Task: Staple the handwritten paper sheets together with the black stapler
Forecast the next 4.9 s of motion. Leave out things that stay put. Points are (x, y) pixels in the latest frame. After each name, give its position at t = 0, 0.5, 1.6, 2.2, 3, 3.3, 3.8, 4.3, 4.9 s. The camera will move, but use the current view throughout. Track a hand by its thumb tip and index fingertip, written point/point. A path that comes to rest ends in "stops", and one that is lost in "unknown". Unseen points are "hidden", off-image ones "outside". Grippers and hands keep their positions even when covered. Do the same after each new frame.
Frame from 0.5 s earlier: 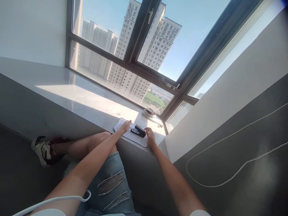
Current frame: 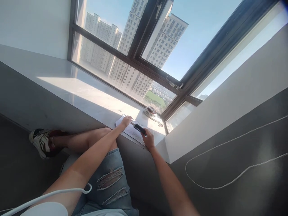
left hand: (133, 117)/(134, 118) (136, 124)/(135, 123) (137, 126)/(135, 123) (138, 126)/(136, 123) (140, 126)/(137, 124) (141, 129)/(138, 126) (141, 132)/(139, 127) (141, 125)/(138, 123) (142, 125)/(139, 124)
right hand: (142, 133)/(142, 129) (144, 134)/(140, 131) (145, 136)/(140, 131) (146, 132)/(145, 128) (142, 133)/(143, 129) (142, 131)/(143, 128) (138, 134)/(138, 129) (152, 127)/(153, 127) (156, 131)/(156, 132)

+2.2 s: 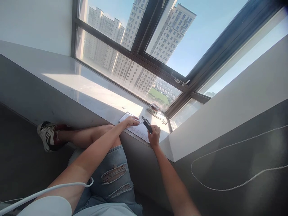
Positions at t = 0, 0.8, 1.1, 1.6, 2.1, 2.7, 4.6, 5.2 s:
left hand: (141, 124)/(139, 120) (143, 123)/(140, 122) (144, 127)/(141, 123) (144, 130)/(142, 125) (144, 123)/(141, 120) (145, 123)/(142, 122) (137, 113)/(140, 113) (135, 120)/(137, 120)
right hand: (150, 130)/(148, 126) (144, 131)/(146, 127) (145, 128)/(146, 125) (141, 132)/(141, 126) (155, 125)/(156, 124) (159, 129)/(159, 130) (158, 132)/(157, 134) (159, 132)/(157, 134)

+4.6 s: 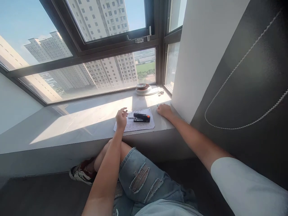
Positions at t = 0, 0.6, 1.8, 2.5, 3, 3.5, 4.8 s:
left hand: (125, 110)/(128, 108) (130, 117)/(132, 116) (133, 118)/(134, 119) (123, 112)/(124, 114) (132, 116)/(133, 116) (133, 118)/(134, 118) (136, 122)/(134, 116)
right hand: (160, 109)/(160, 111) (160, 109)/(160, 111) (160, 108)/(160, 111) (159, 109)/(160, 110) (159, 108)/(160, 111) (160, 108)/(160, 111) (139, 121)/(141, 118)

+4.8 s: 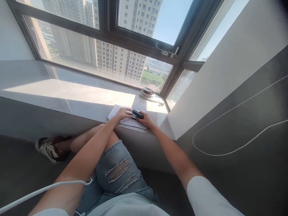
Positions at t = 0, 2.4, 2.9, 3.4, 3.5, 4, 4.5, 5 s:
black stapler: (138, 115) hidden hidden (129, 114) (131, 115) (139, 116) stops
handwritten paper sheets: (129, 119) hidden hidden (108, 112) (117, 114) (130, 119) stops
left hand: (133, 118)/(132, 112) (116, 102)/(115, 106) (119, 103)/(119, 108) (121, 104)/(119, 107) (120, 105)/(119, 107) (123, 116)/(129, 113) (127, 118)/(129, 115) (131, 119)/(131, 116)

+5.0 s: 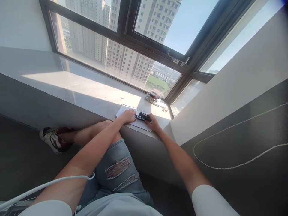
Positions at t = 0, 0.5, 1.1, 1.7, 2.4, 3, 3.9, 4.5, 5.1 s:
left hand: (136, 119)/(136, 117) (137, 118)/(136, 117) (137, 118)/(136, 116) (136, 116)/(137, 115) (142, 117)/(139, 114) (133, 104)/(130, 102) (144, 114)/(140, 109) (147, 111)/(142, 106) (120, 97)/(123, 96)
right hand: (145, 120)/(146, 117) (152, 116)/(150, 117) (151, 115)/(149, 117) (145, 121)/(147, 119) (151, 121)/(146, 113) (147, 119)/(149, 117) (141, 117)/(140, 115) (144, 113)/(141, 112) (159, 114)/(159, 115)

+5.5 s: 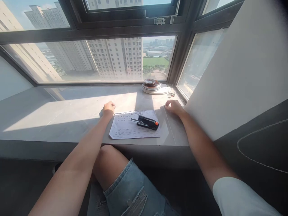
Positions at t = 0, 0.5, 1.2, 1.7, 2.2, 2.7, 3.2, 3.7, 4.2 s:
strip of staples: (114, 106) (133, 115) (134, 116) (135, 116) (136, 117) stops
left hand: (115, 106)/(114, 106) (133, 112)/(135, 114) (132, 118)/(135, 120) (136, 118)/(136, 116) (133, 119)/(137, 118) (133, 120)/(139, 118) stops
right hand: (166, 107)/(165, 106) (161, 105)/(162, 104) (147, 126)/(148, 121) (148, 126)/(150, 123) stops

